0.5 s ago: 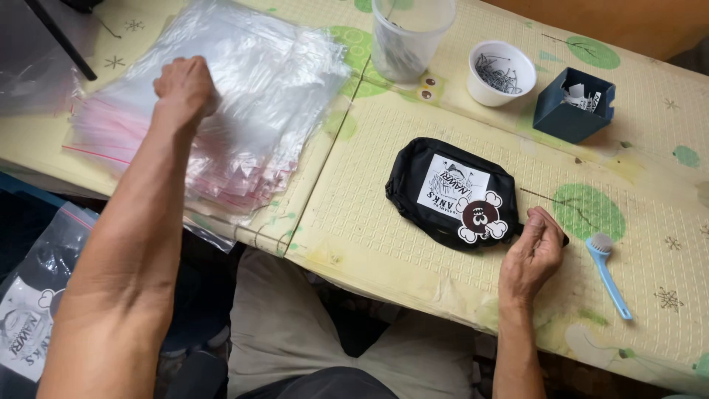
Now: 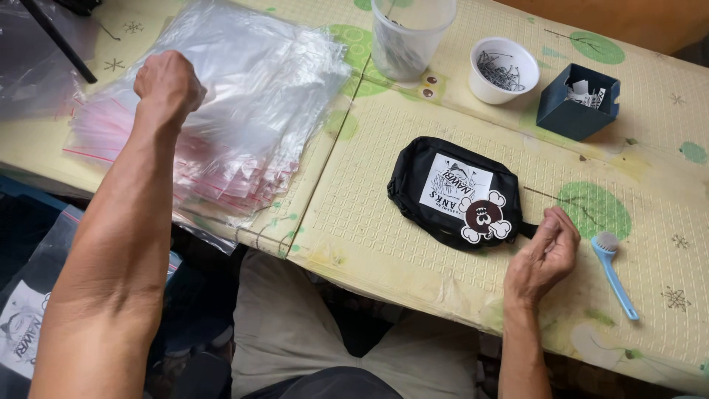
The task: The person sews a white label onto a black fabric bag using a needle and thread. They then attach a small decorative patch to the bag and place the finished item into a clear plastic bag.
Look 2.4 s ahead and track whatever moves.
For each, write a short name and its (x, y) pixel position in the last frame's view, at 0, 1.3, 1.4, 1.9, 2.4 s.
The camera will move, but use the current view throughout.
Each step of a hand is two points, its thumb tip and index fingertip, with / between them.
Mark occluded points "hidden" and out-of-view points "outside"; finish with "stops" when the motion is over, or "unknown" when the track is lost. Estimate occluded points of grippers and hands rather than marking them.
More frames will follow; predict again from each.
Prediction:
clear plastic zip bag with red seal: (222, 91) (374, 216) (375, 221) (355, 227) (365, 220)
left hand: (193, 91)/(186, 87) (383, 200)/(370, 209) (396, 202)/(375, 203) (406, 216)/(410, 215) (435, 227)/(425, 208)
right hand: (553, 221)/(545, 212) (425, 242)/(433, 244) (421, 241)/(431, 243) (418, 249)/(432, 237) (419, 247)/(421, 245)

